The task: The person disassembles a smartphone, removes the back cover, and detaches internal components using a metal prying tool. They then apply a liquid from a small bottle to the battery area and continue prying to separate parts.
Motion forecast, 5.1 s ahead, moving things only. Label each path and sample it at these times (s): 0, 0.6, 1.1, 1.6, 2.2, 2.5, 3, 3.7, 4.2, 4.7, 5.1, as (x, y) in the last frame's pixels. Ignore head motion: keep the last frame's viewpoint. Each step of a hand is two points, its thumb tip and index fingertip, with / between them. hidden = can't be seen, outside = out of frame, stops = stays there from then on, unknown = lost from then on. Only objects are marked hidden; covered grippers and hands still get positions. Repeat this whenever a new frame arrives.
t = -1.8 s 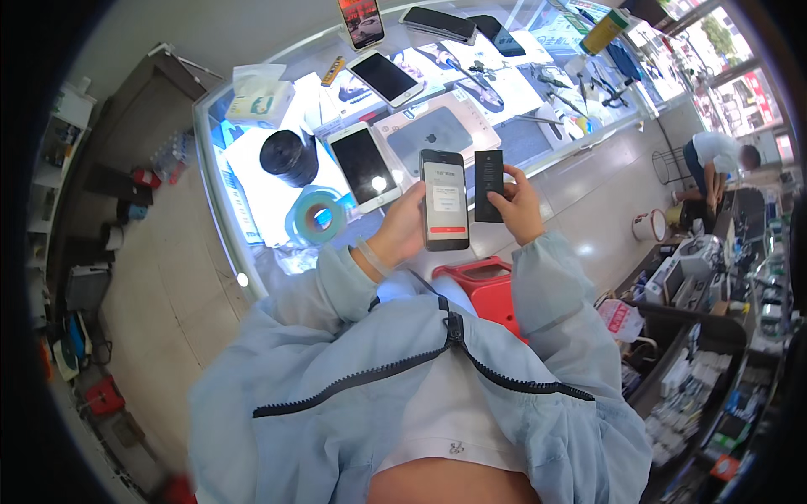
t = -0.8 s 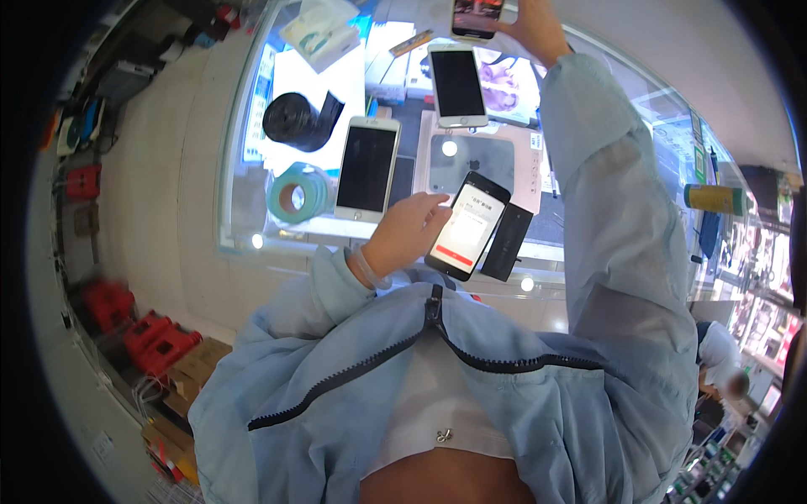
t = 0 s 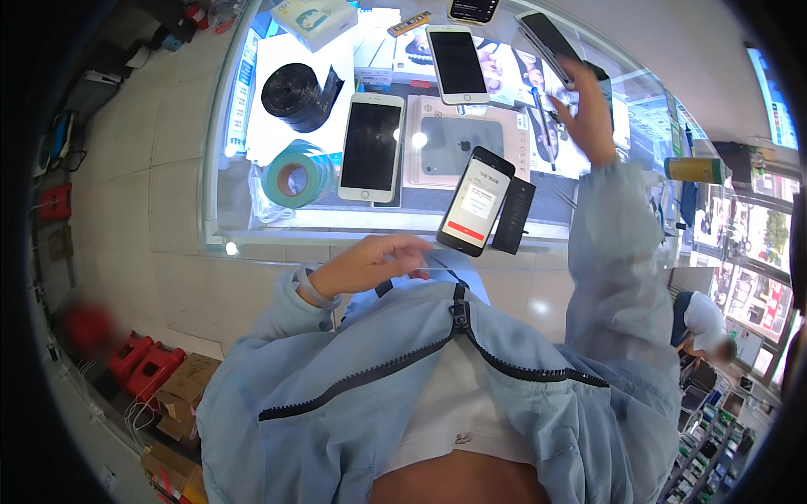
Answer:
red plastic stool: hidden (453, 310) (412, 279) (396, 254) (432, 260) stops
left hand: (416, 268)/(432, 253) (452, 276)/(445, 266) (453, 271)/(445, 261) (439, 264)/(433, 250) (421, 262)/(424, 241) (370, 355)/(377, 310) (443, 227)/(489, 149) (443, 247)/(471, 162) (460, 205)/(473, 158) (470, 156)/(467, 145) (461, 144)/(471, 104)
right hand: (548, 98)/(561, 66) (511, 231)/(519, 202) (515, 281)/(499, 210) (505, 277)/(494, 217) (482, 281)/(470, 236) (470, 269)/(469, 241) (473, 252)/(479, 230) (500, 251)/(504, 220) (516, 249)/(519, 214) (586, 174)/(592, 150) (584, 207)/(585, 202)

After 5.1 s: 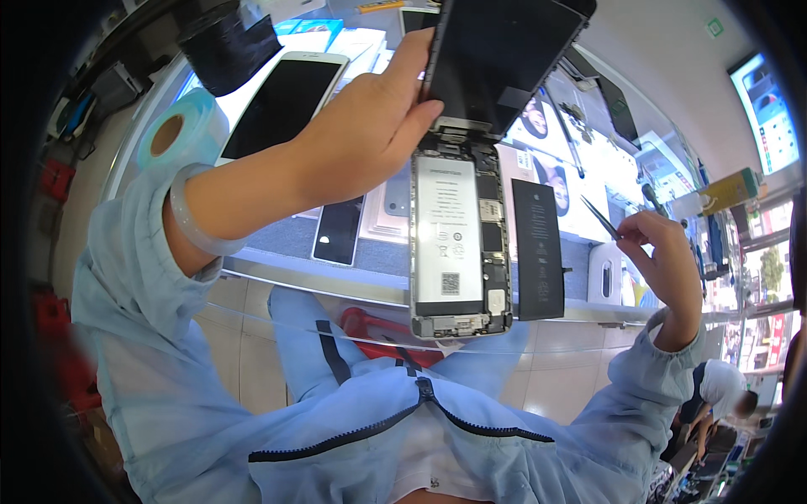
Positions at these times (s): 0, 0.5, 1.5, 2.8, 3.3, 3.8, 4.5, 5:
metal tweezers: (612, 228) (606, 212) hidden (603, 230) stops
left hand: (428, 109)/(440, 37) (421, 104)/outside (436, 113)/(468, 112) (439, 119)/(471, 114) (424, 118)/(465, 118) (420, 120)/(462, 116) stops
right hand: (626, 241)/(628, 231) (622, 225)/(622, 215) (506, 265)/(514, 247) (517, 277)/(521, 268) (515, 279)/(509, 256) (515, 258)/(513, 244) (490, 347)/(483, 313) (487, 353)/(483, 316)

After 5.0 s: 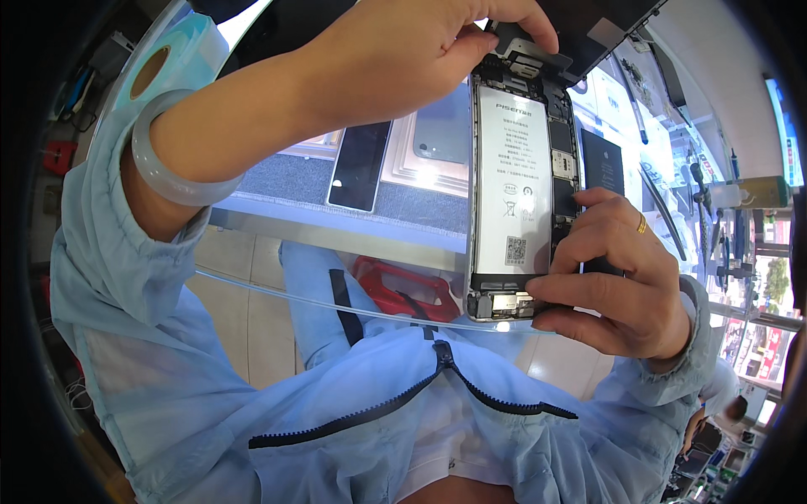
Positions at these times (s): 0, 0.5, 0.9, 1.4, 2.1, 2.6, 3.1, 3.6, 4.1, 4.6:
left hand: (487, 43)/(538, 43) (488, 43)/(540, 43) (490, 41)/(542, 46) (490, 42)/(540, 49) (489, 41)/(540, 50) (492, 43)/(543, 48) (490, 44)/(538, 53) (472, 42)/(525, 48) stops
right hand: (540, 332)/(543, 291) (547, 333)/(548, 294) (551, 332)/(554, 299) (556, 328)/(557, 295) (555, 330)/(559, 299) (545, 330)/(537, 250) (555, 336)/(557, 284) (663, 153)/(668, 139) (647, 168)/(647, 155) (660, 220)/(668, 213)

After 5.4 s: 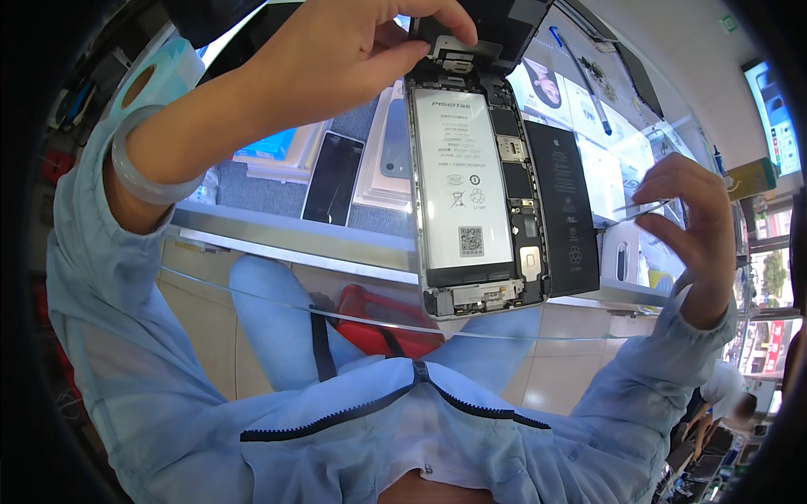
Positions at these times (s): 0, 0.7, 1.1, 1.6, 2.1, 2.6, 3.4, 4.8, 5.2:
left hand: (413, 57)/(454, 41) (420, 49)/(462, 39) (420, 50)/(462, 38) (425, 51)/(473, 38) (420, 49)/(462, 39) unknown
right hand: (635, 224)/(639, 208) (515, 333)/(523, 273) (522, 326)/(537, 284) (520, 319)/(526, 272) (520, 324)/(525, 282) (523, 323)/(524, 284) (529, 297)/(534, 269) (524, 279)/(533, 266) (529, 286)/(544, 257)

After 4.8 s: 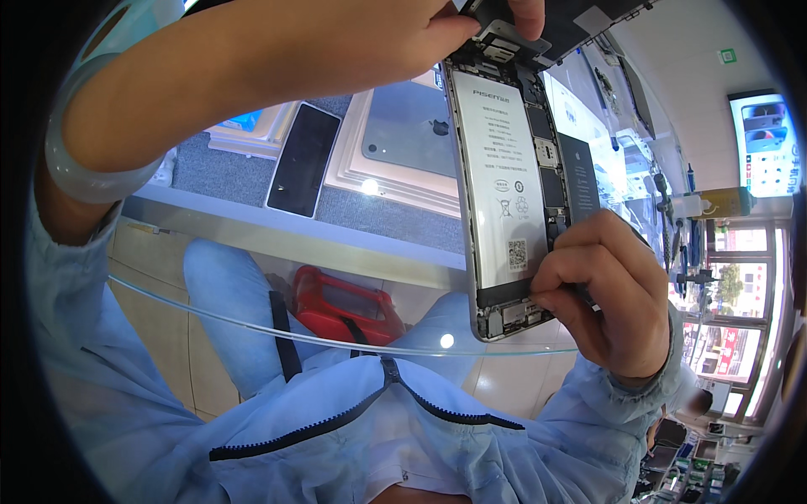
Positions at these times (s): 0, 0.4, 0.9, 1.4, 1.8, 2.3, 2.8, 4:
metal tweezers: (638, 234) (638, 234) (638, 234) (638, 234) (638, 234) (638, 234) (638, 234) (612, 277)
left hand: (483, 27)/(539, 34) (477, 28)/(534, 32) (474, 32)/(533, 33) (478, 30)/(532, 32) (476, 31)/(531, 31) (483, 29)/(537, 33) (461, 27)/(506, 32) (460, 159)/(497, 49)
right hand: (536, 292)/(551, 281) (542, 301)/(565, 275) (531, 292)/(545, 281) (547, 310)/(567, 279) (537, 299)/(554, 285) (532, 301)/(551, 283) (536, 312)/(556, 296) (632, 276)/(637, 256)

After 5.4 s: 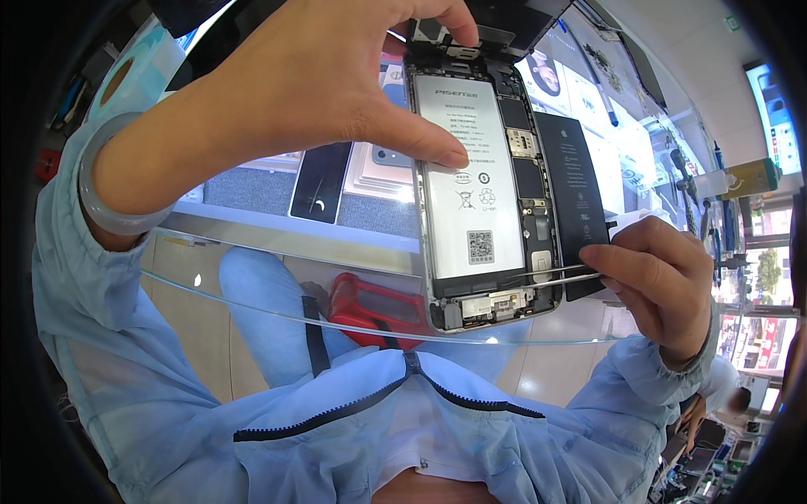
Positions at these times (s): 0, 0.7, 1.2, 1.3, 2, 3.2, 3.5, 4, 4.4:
metal tweezers: (564, 275) (569, 275) (564, 278) (569, 279) (565, 281) (545, 291) (544, 278) (579, 269) (579, 269)
left hand: (452, 167)/(461, 43) (456, 165)/(462, 43) (461, 164)/(461, 44) (467, 171)/(465, 45) (433, 231)/(499, 57) (437, 246)/(494, 62) (447, 232)/(476, 56) (498, 99)/(485, 55) (405, 58)/(474, 51)
right hand: (603, 278)/(592, 253) (601, 281)/(602, 265) (589, 291)/(595, 265) (590, 296)/(596, 272) (578, 297)/(589, 279) (552, 304)/(569, 296) (557, 295)/(574, 283) (675, 122)/(716, 35) (752, 177)/(756, 134)

